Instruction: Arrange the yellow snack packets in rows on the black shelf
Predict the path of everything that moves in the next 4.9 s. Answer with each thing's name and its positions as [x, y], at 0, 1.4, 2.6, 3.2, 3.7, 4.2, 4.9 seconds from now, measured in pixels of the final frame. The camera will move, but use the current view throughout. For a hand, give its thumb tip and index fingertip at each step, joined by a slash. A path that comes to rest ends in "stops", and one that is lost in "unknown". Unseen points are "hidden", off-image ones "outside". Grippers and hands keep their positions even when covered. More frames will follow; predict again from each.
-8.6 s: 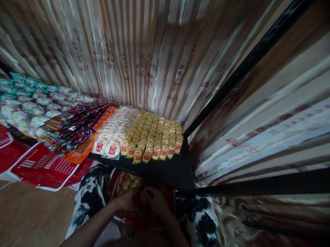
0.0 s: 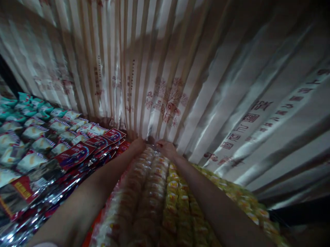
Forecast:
row of clear-wrapped white round snacks: [130, 185] [130, 186] [127, 196] [126, 198] [123, 202] stops
right hand: [158, 145]/[154, 147] [155, 148]/[154, 148] [153, 155]/[152, 156] [148, 161]/[148, 162] [151, 159]/[149, 159] [149, 166]/[148, 168] [142, 173]/[143, 174]

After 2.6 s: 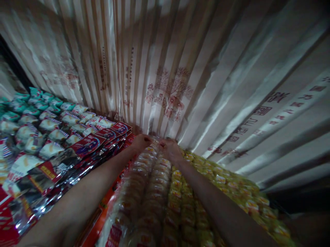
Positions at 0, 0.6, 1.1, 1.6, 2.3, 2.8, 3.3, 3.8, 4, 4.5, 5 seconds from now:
left hand: [149, 143]/[149, 143] [144, 147]/[145, 149] [141, 149]/[142, 150] [140, 151]/[140, 150] [137, 158]/[140, 159] [134, 163]/[132, 167] unknown
right hand: [159, 146]/[157, 147] [154, 152]/[153, 152] [156, 149]/[155, 150] [155, 156]/[154, 158] [148, 162]/[149, 163] [151, 161]/[151, 162] [150, 165]/[150, 167] [147, 166]/[147, 163] [144, 171]/[144, 172] [146, 171]/[145, 169] [142, 177]/[143, 177]

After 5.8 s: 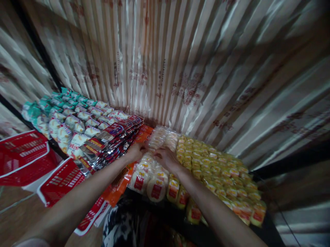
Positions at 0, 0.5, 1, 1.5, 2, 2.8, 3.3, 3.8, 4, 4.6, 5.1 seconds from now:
left hand: [146, 151]/[147, 152] [142, 159]/[142, 160] [142, 154]/[141, 154] [138, 162]/[139, 164] [144, 146]/[147, 146] [173, 130]/[174, 130] [174, 131]/[173, 131] [175, 138]/[172, 137] [174, 136]/[172, 138] stops
right hand: [155, 156]/[154, 157] [155, 155]/[155, 156] [154, 157]/[154, 158] [151, 158]/[151, 158] [181, 139]/[177, 138] [179, 132]/[178, 133] [179, 133]/[179, 135] [177, 137]/[175, 138] [177, 138]/[175, 138] [178, 136]/[178, 137] [176, 137]/[174, 136]

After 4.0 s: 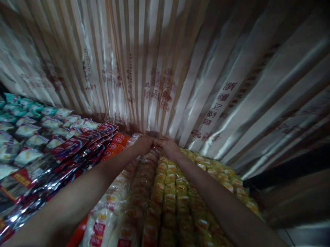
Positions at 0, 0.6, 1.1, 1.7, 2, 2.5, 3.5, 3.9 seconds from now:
left hand: [152, 147]/[151, 148] [149, 148]/[149, 149] [149, 147]/[149, 147] [149, 159]/[145, 158] [148, 157]/[144, 156] [147, 150]/[148, 148] [142, 167]/[140, 167] [142, 162]/[143, 160]
right hand: [157, 148]/[155, 148] [158, 145]/[158, 146] [155, 148]/[153, 146] [154, 151]/[154, 152] [154, 152]/[152, 151] [155, 155]/[154, 156] [151, 159]/[150, 159] [151, 166]/[150, 167]

